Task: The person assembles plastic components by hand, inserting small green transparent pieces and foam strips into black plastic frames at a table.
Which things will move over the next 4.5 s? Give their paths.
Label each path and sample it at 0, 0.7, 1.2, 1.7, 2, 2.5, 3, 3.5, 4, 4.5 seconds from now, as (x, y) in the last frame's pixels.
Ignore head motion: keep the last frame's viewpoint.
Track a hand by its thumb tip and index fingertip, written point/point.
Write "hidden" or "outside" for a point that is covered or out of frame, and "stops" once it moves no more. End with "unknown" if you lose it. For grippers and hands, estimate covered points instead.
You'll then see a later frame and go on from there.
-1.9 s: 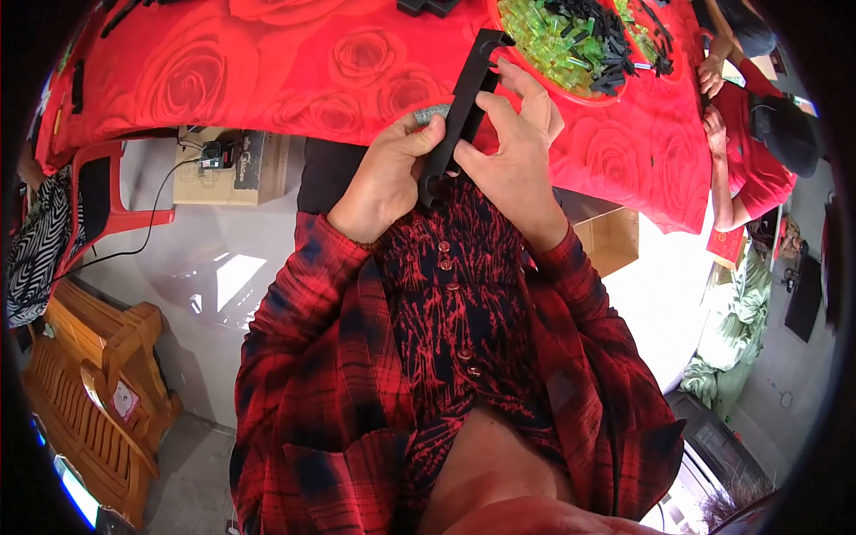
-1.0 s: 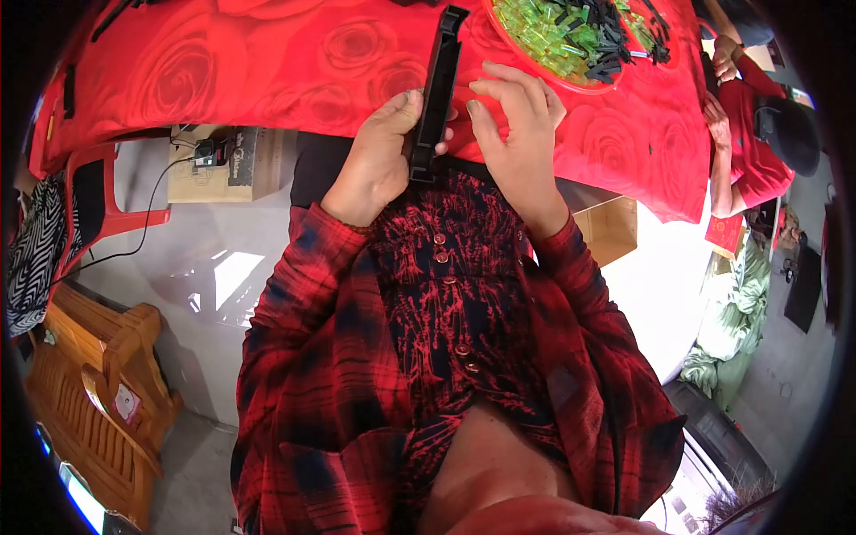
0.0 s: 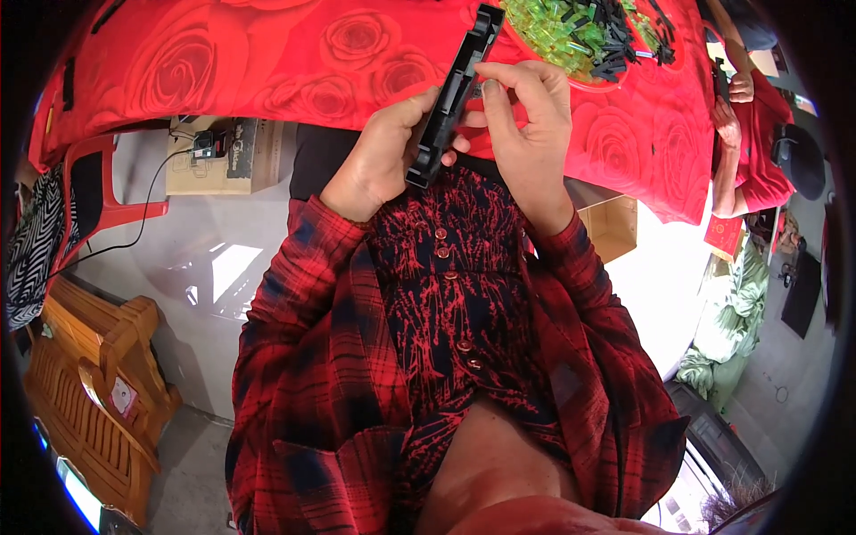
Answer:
black plastic frame: (455, 96) (467, 86) (465, 85) (466, 89) (472, 93) (473, 89) (477, 93) (478, 108) (476, 110) (472, 92)
left hand: (427, 85)/(467, 95) (456, 112)/(466, 108) (460, 104)/(462, 98) (456, 106)/(456, 112) (459, 107)/(456, 116) (466, 102)/(465, 113) (466, 105)/(467, 113) (457, 95)/(485, 101) (468, 103)/(487, 108) (469, 104)/(474, 106)
right hand: (490, 89)/(483, 71) (480, 103)/(476, 84) (470, 106)/(475, 88) (505, 99)/(512, 69) (506, 61)/(532, 35) (499, 62)/(527, 33) (503, 66)/(518, 41) (518, 49)/(514, 44) (509, 51)/(506, 40) (492, 71)/(522, 23)

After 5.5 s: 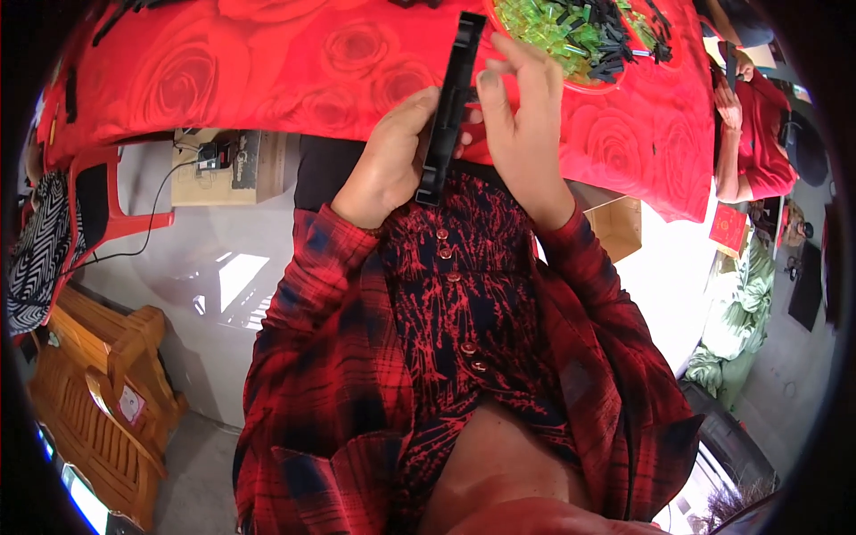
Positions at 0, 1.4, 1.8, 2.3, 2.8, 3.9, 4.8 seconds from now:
black plastic frame: (451, 107) (431, 75) (426, 82) (424, 85) (424, 84) (426, 82) (439, 68)
left hand: (430, 91)/(464, 95) (413, 93)/(397, 74) (401, 124)/(405, 107) (399, 123)/(402, 110) (399, 123)/(405, 109) (399, 121)/(408, 103) (407, 115)/(392, 87)
right hand: (489, 76)/(499, 42) (529, 3)/outside (451, 57)/(449, 51) (442, 70)/(445, 65) (438, 69)/(442, 64) (435, 65)/(441, 58) (500, 21)/(510, 16)

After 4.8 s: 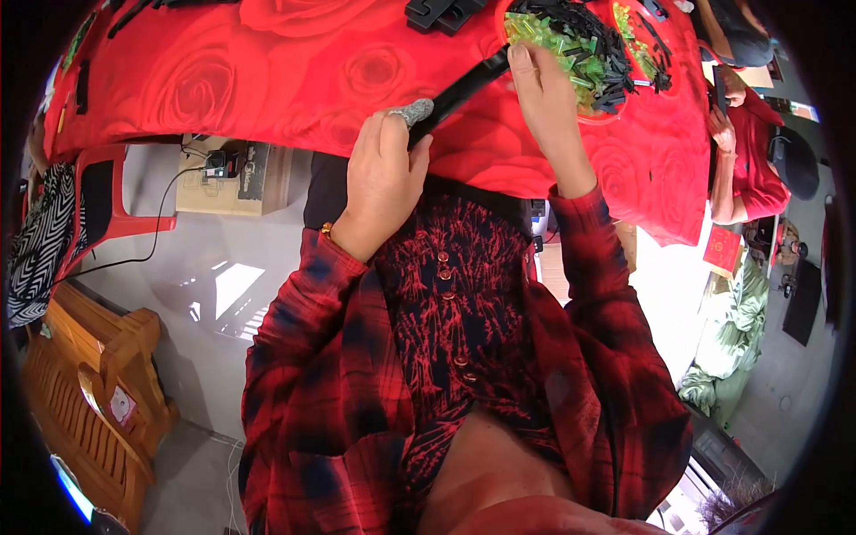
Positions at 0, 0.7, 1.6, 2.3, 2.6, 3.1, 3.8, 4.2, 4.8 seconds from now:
black plastic frame: (455, 96) (464, 128) (454, 125) (455, 132) (457, 136) (479, 141) (454, 129) (445, 121) (456, 120)
left hand: (422, 140)/(411, 112) (430, 120)/(478, 141) (442, 130)/(461, 124) (440, 138)/(464, 131) (443, 139)/(466, 135) (456, 142)/(479, 138) (432, 124)/(460, 125) (420, 117)/(447, 121) (444, 123)/(453, 122)
right hand: (515, 53)/(523, 48) (509, 52)/(502, 44) (461, 158)/(466, 97) (461, 152)/(469, 111) (460, 156)/(470, 116) (479, 156)/(471, 108) (461, 161)/(463, 113) (468, 127)/(477, 80) (473, 118)/(468, 95)

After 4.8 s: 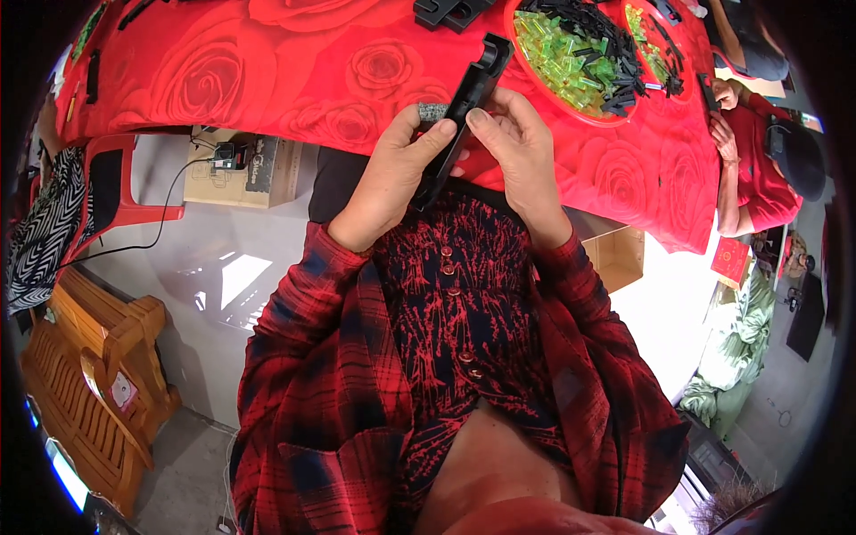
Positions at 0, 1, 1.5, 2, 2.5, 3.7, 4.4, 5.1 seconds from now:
black plastic frame: (460, 118) (463, 129) (443, 152) (417, 113) (431, 19) (461, 39) (446, 33) (459, 56)
left hand: (448, 120)/(458, 120) (450, 140)/(465, 139) (424, 162)/(433, 153) (407, 123)/(419, 130) (427, 17)/(440, 34) (458, 58)/(429, 30) (436, 46)/(447, 39) (445, 63)/(447, 67)
right hand: (476, 115)/(473, 93) (475, 113)/(472, 113) (482, 107)/(465, 104) (469, 119)/(455, 114) (477, 119)/(461, 114) (479, 24)/(472, 31) (519, 25)/(484, 25) (474, 13)/(468, 7)

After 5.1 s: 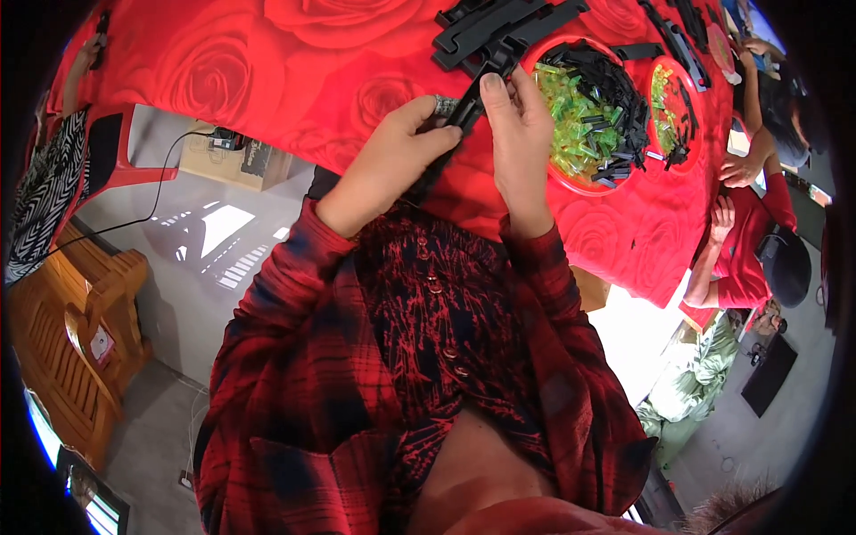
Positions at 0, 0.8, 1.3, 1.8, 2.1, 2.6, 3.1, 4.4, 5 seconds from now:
black plastic frame: (463, 118) (428, 115) (419, 143) (409, 128) (404, 113) (302, 60) (294, 59) (282, 47) (282, 47)
left hand: (448, 121)/(450, 122) (423, 108)/(440, 109) (411, 135)/(428, 131) (392, 127)/(418, 133) (377, 129)/(401, 138) (283, 94)/(285, 81) (285, 84)/(284, 76) (265, 73)/(251, 58) (445, 64)/(431, 40)
right hand: (489, 78)/(487, 63) (440, 136)/(446, 94) (429, 162)/(436, 125) (413, 138)/(426, 105) (404, 128)/(416, 98) (299, 81)/(313, 48) (294, 67)/(303, 50) (411, 120)/(403, 102) (430, 162)/(426, 146)

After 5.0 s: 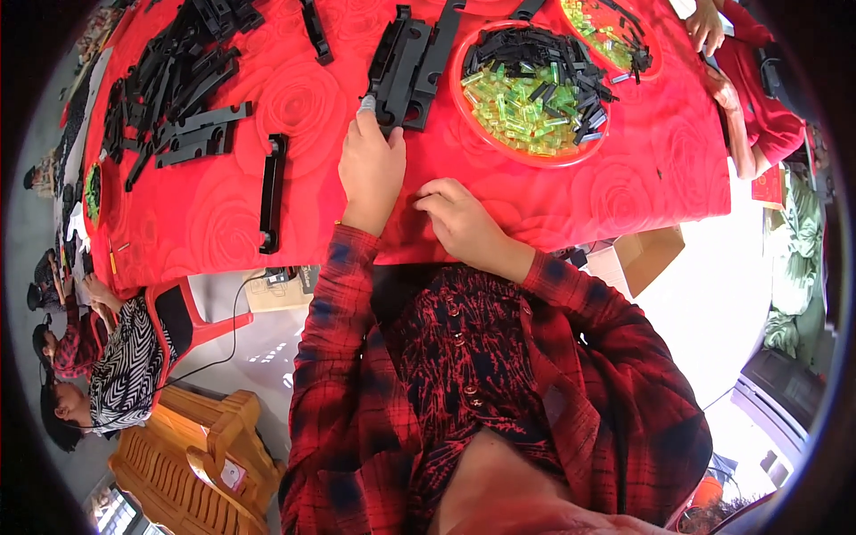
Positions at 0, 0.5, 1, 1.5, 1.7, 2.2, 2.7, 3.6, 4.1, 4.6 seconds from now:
black plastic frame: (403, 75) (398, 121) (396, 125) (361, 112) (324, 115) (467, 195) (475, 239) (443, 194) (443, 188) (444, 201)
small green transparent piece: hidden hidden hidden hidden hidden hidden hidden hidden (462, 156) (440, 191)
left hand: (396, 133)/(372, 122) (389, 175)/(373, 172) (395, 158)/(364, 143) (356, 164)/(331, 151) (336, 156)/(323, 140) (422, 238)/(453, 234) (456, 245)/(483, 249) (425, 203)/(442, 192) stops
right hand: (433, 218)/(421, 208) (448, 214)/(434, 206) (451, 215)/(435, 210) (450, 209)/(435, 208) (452, 208)/(437, 206) (505, 171)/(480, 172) (479, 202)/(480, 202) (490, 87)/(510, 79) (465, 143)/(456, 133) (442, 173)/(445, 169)

